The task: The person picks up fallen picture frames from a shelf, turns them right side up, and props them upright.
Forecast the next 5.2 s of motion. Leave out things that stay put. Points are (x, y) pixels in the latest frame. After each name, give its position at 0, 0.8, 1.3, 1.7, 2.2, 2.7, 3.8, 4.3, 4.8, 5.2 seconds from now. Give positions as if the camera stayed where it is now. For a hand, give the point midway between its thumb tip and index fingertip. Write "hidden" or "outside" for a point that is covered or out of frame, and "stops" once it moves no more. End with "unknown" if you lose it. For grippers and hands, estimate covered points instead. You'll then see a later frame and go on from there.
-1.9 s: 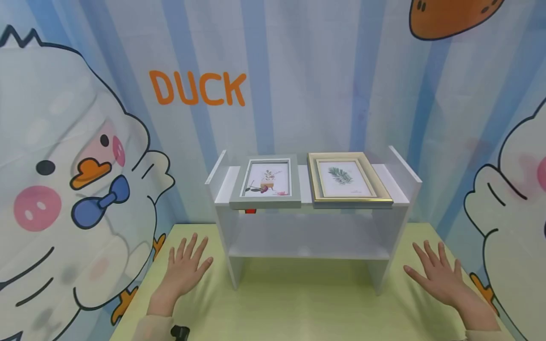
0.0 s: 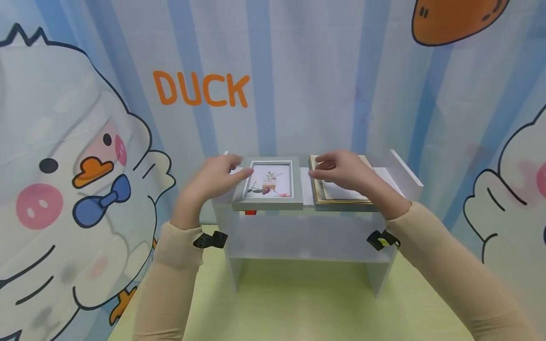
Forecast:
gray picture frame with flower print: (270, 182) (271, 181) (270, 179) (269, 171) (270, 162) (267, 149) (265, 147) (262, 146) (263, 144) (265, 142)
left hand: (249, 168) (247, 171) (244, 171) (243, 166) (242, 161) (242, 153) (241, 157) (245, 164) (255, 167) (261, 167)
right hand: (310, 168) (295, 173) (295, 171) (297, 166) (297, 159) (295, 149) (296, 146) (305, 129) (299, 119) (284, 115)

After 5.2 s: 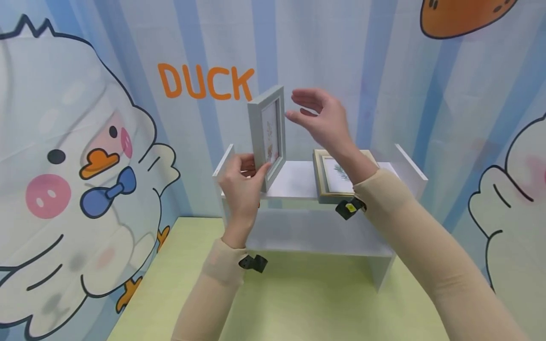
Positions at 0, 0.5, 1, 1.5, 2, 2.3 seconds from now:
left hand: (264, 161) (266, 161) (272, 164) (260, 164) (258, 172) (257, 174)
right hand: (289, 109) (270, 111) (269, 114) (267, 114) (260, 115) (255, 116)

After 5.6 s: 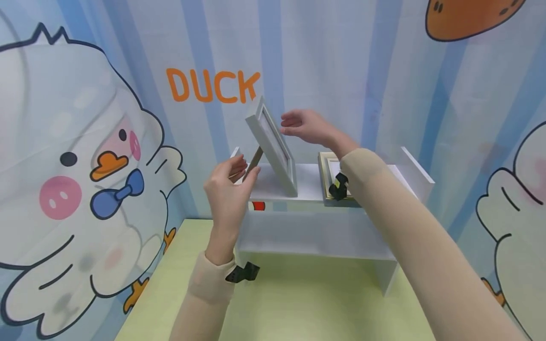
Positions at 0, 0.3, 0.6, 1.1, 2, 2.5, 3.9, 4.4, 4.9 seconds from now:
gold picture frame with leaf print: (350, 179) (350, 179) (350, 179) (350, 179) (350, 179) (350, 179) (350, 179) (361, 180) (361, 179)
left hand: (254, 163) (268, 157) (275, 158) (269, 160) (247, 152) (243, 146) (306, 165) (326, 182) (325, 180)
right hand: (280, 127) (278, 133) (276, 135) (278, 136) (296, 142) (299, 148) (358, 156) (373, 173) (372, 180)

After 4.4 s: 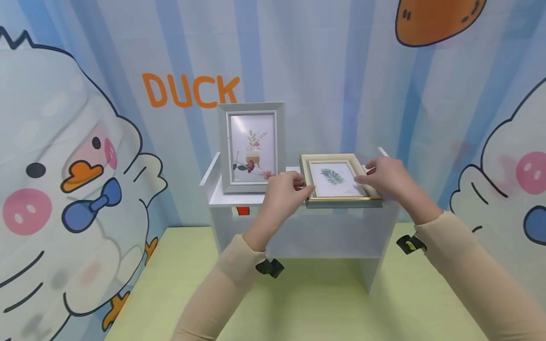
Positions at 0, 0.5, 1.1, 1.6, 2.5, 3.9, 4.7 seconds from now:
gold picture frame with leaf print: (338, 180) (337, 179) (337, 176) (336, 166) (337, 153) (343, 146) (341, 145)
left hand: (307, 184) (306, 181) (305, 179) (303, 173) (301, 166) (304, 162) (307, 165)
right hand: (352, 174) (352, 180) (356, 173) (355, 166) (361, 155) (363, 152) (368, 140)

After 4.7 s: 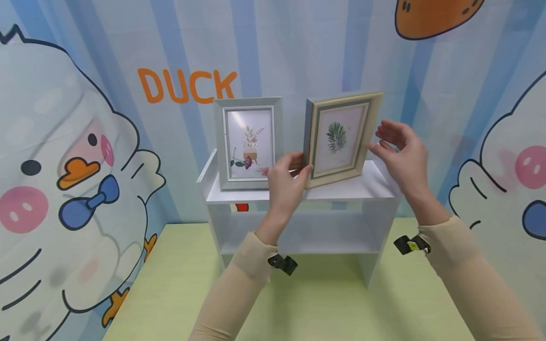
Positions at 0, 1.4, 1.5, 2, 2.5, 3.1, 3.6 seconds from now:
gold picture frame with leaf print: (340, 139) (341, 137) (343, 137) (344, 137) (344, 139) (346, 143) (350, 143)
left hand: (305, 161) (323, 165) (324, 165) (329, 166) (331, 167) (330, 170) (333, 174)
right hand: (367, 135) (355, 108) (353, 107) (340, 111) stops

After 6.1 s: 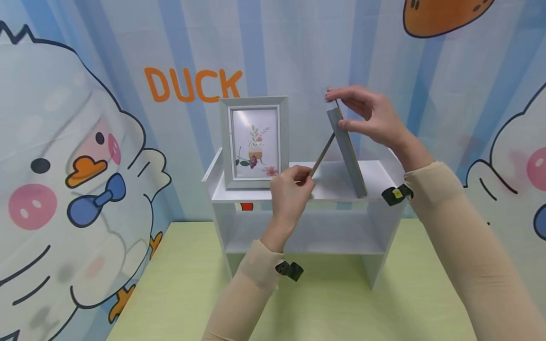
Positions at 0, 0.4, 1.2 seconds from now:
left hand: (308, 174) (320, 159) (343, 146)
right hand: (328, 116) (343, 105) (339, 127)

